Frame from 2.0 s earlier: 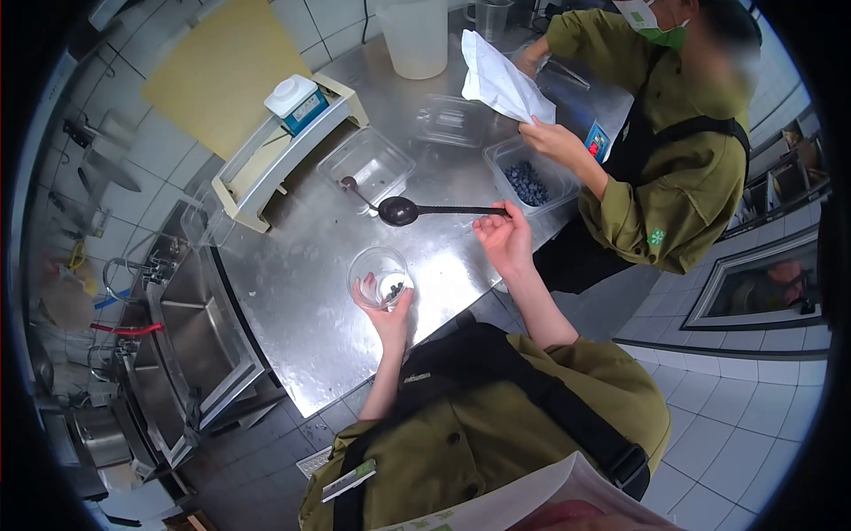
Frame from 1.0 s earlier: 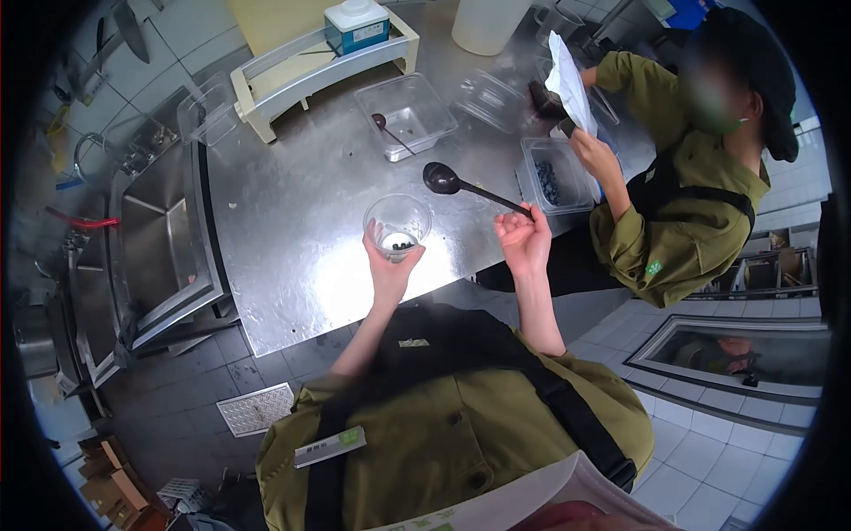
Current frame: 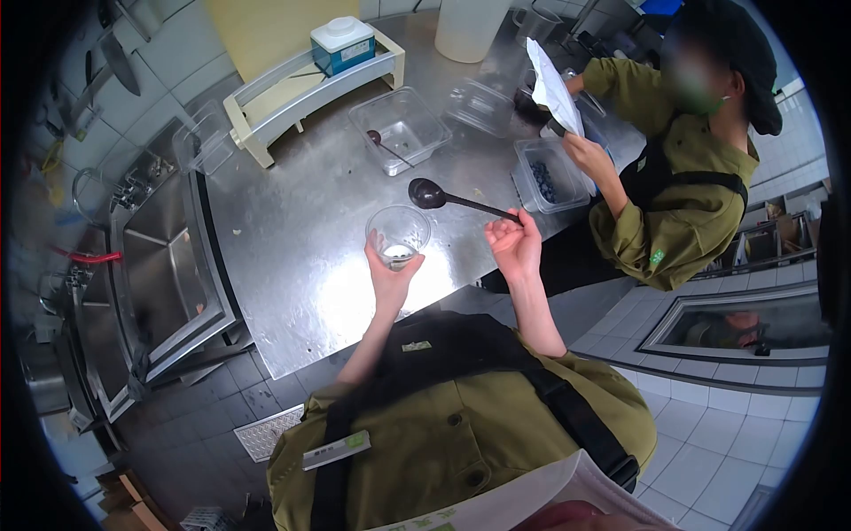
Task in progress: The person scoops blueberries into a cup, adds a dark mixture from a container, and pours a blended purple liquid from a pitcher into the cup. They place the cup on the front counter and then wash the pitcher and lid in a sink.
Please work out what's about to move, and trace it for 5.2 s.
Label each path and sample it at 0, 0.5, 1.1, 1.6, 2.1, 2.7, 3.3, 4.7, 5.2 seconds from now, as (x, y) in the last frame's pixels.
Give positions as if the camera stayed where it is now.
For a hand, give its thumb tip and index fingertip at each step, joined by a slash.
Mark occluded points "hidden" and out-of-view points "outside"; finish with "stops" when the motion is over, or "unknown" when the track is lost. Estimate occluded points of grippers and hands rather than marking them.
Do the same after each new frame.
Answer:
clear plastic cup: (398, 236) (404, 238) (416, 237) (481, 143) (451, 184) (432, 188) (442, 179) (438, 177) (441, 185)
long black spoon: (460, 202) (465, 205) (471, 197) (544, 111) (503, 130) (479, 154) (487, 173) (498, 144) (489, 139)
left hand: (418, 259)/(373, 232) (423, 260)/(379, 233) (435, 263)/(396, 229) (505, 167)/(459, 138) (467, 207)/(429, 174) (446, 208)/(410, 179) (457, 203)/(418, 169) (449, 200)/(411, 166) (454, 208)/(416, 175)
right hand: (521, 211)/(513, 213) (521, 216)/(512, 217) (526, 221)/(513, 220) (567, 143)/(566, 140) (508, 136)/(508, 136) (509, 160)/(498, 162) (528, 178)/(520, 177) (541, 150)/(532, 150) (499, 128)/(496, 137)

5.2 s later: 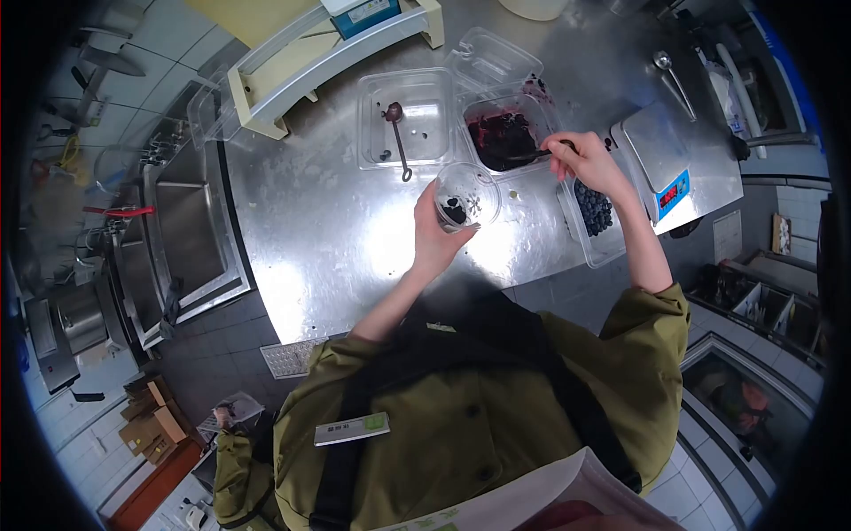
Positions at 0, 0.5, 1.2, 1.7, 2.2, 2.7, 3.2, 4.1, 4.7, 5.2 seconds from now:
clear plastic cup: (464, 198) (464, 197) (464, 191) (409, 252) (184, 418) (160, 440) (176, 455) (144, 454) (156, 481) (190, 511)
long black spoon: (535, 154) (530, 158) (518, 202) (521, 154) hidden hidden hidden hidden hidden hidden
left hand: (474, 229)/(434, 182) (473, 226)/(434, 179) (479, 223)/(436, 173) (446, 264)/(385, 224) (206, 408)/(183, 382) (172, 437)/(166, 420) (182, 447)/(191, 457) (146, 448)/(152, 453) (156, 474)/(162, 479) (190, 507)/(196, 511)
right hand: (552, 144)/(546, 152) (573, 147)/(557, 154) (586, 218)/(571, 213) (544, 179)/(537, 160) (276, 367)/(266, 313) (168, 406)/(170, 396) (160, 412)/(162, 410) (146, 382)/(147, 379) (158, 419)/(157, 417) (201, 512)/(203, 512)

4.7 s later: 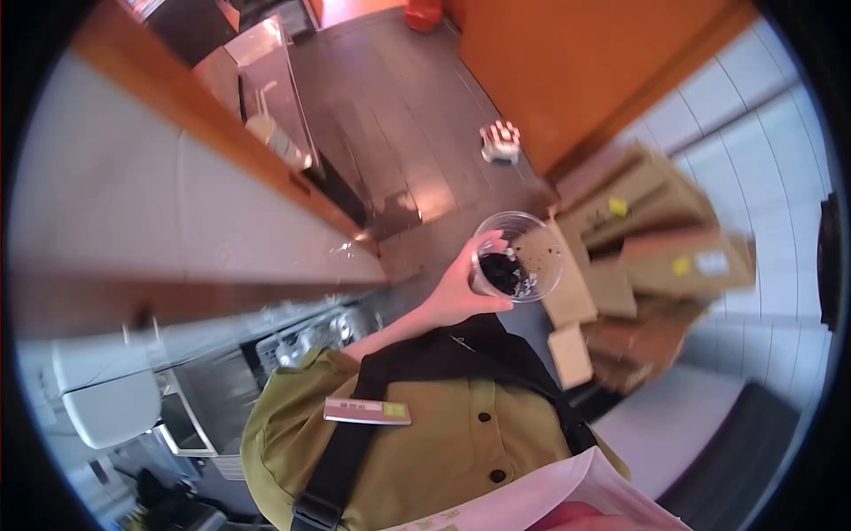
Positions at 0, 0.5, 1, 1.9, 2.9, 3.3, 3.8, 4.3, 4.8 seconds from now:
clear plastic cup: (515, 258) (368, 41) outside (170, 39) (84, 230) stops
clear blender pitcher: hidden hidden hidden hidden hidden hidden hidden (36, 246) (52, 215)
left hand: (505, 306)/(494, 231) (394, 23)/(356, 25) outside (175, 26)/(162, 42) (38, 207)/(34, 211) unknown
right hand: (518, 389)/(517, 394) outside (452, 32)/(459, 35) (178, 25)/(163, 33) (83, 220)/(78, 223) (74, 203)/(70, 210) (34, 250)/(31, 254) unknown

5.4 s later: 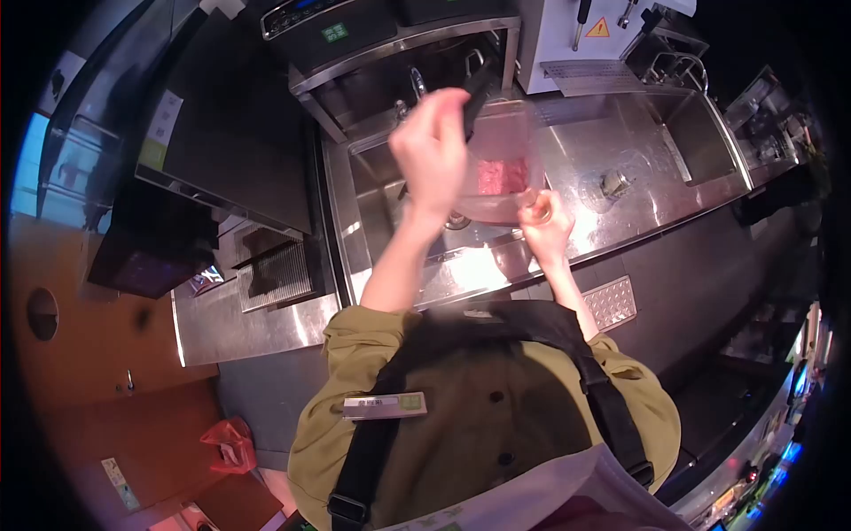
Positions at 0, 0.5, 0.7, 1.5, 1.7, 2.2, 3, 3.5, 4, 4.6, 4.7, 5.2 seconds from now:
clear plastic cup: (613, 183) (613, 183) (613, 183) (613, 183) (613, 183) (591, 172) (499, 202) (501, 196) (506, 189) (501, 189) stops
clear blender pitcher: (495, 162) (528, 212) (651, 267) (748, 273) (759, 251) (721, 231) (546, 164) (524, 153) (545, 154) (534, 153) (527, 149) (523, 149)
black square pitcher lid: (476, 101) (403, 160) (452, 193) (438, 236) stops
left hand: (460, 99)/(466, 97) (359, 153)/(374, 145) (444, 186)/(440, 178) (633, 212)/(605, 162) (646, 205)/(614, 157) (621, 187)/(591, 144) (508, 207)/(490, 172) (505, 198)/(493, 168) (507, 193)/(491, 157) (505, 194)/(491, 158) stops
right hand: (528, 204)/(538, 200) (576, 258)/(585, 253) (647, 312)/(654, 316) (750, 307)/(750, 312) (755, 280)/(754, 285) (739, 257)/(740, 262) (563, 169)/(561, 155) (537, 154)/(534, 145) (533, 160)/(535, 148) (533, 153)/(527, 139) stops

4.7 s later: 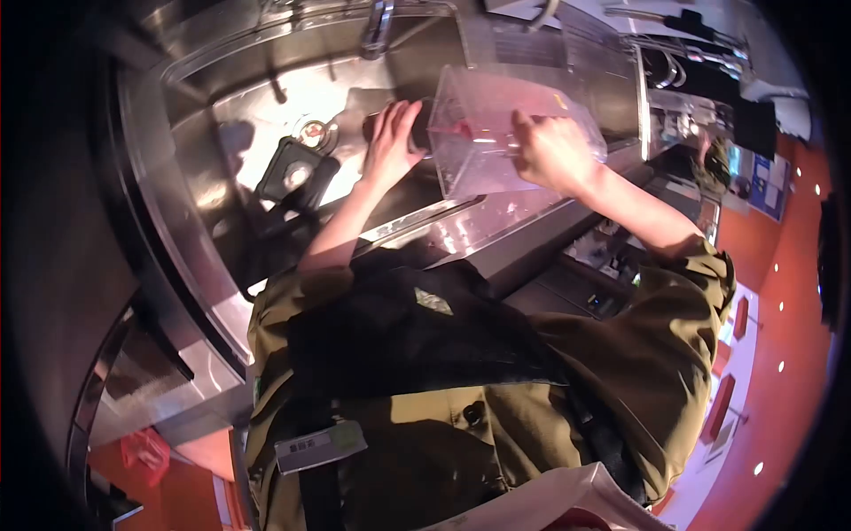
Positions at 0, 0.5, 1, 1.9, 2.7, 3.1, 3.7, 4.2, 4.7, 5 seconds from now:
clear plastic cup: (403, 127) (398, 128) (407, 127) (418, 116) (425, 122) (424, 122) (425, 127) (425, 123) stops
clear blender pitcher: (512, 133) (505, 130) (495, 127) (506, 125) (499, 121) (494, 115) (484, 117) (474, 116) (470, 121) (482, 121)
left hand: (421, 151)/(418, 103) (417, 155)/(412, 104) (418, 149)/(406, 102) (432, 137)/(401, 90) (440, 144)/(407, 97) (440, 142)/(409, 97) (442, 140)/(412, 99) (433, 141)/(408, 104) stops
right hand: (526, 146)/(523, 127) (526, 145)/(526, 132) (526, 138)/(526, 124) (550, 143)/(558, 132) (549, 132)/(549, 121) (538, 131)/(537, 117) (524, 131)/(522, 118) (515, 133)/(508, 116) (506, 134)/(503, 121) (506, 154)/(503, 151)

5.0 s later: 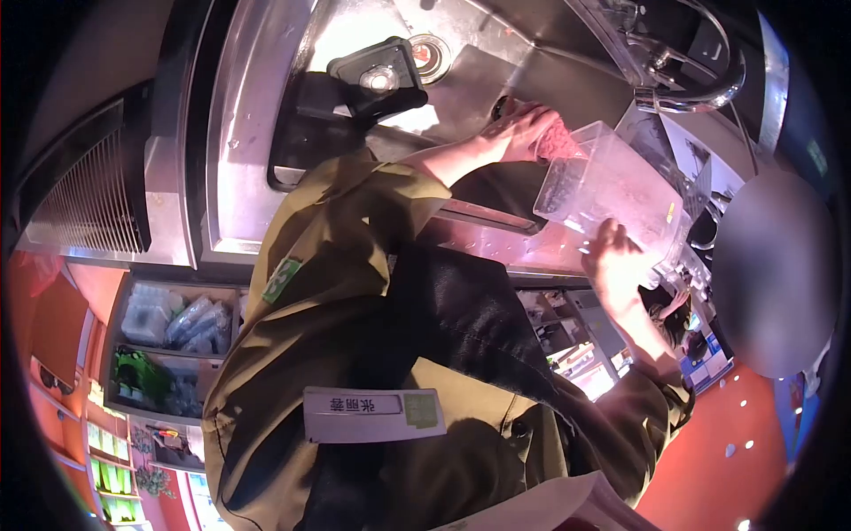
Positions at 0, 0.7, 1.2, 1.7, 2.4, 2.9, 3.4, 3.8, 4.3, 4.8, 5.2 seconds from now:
clear plastic cup: (532, 129) (528, 128) (536, 125) (535, 138) (536, 126) (543, 125) (611, 194) (648, 229) (657, 251) (640, 248) (616, 233)
clear blender pitcher: (612, 196) (607, 194) (612, 191) (613, 188) (621, 190) (624, 197) (625, 297) (615, 315) (628, 298) (642, 321) (643, 336)
left hand: (541, 158)/(555, 115) (543, 163)/(550, 111) (554, 155)/(555, 108) (543, 159)/(552, 121) (543, 152)/(550, 102) (535, 153)/(549, 98) (597, 231)/(617, 165) (636, 256)/(652, 205) (636, 265)/(675, 235) (621, 264)/(654, 227) (603, 258)/(629, 211)
right hand: (606, 234)/(608, 231) (588, 236)/(600, 226) (598, 233)/(610, 228) (608, 233)/(616, 230) (615, 231)/(621, 229) (618, 257)/(633, 247) (606, 345)/(614, 343) (593, 346)/(604, 342) (610, 327)/(615, 328) (628, 349)/(629, 352) (622, 366)/(628, 362)

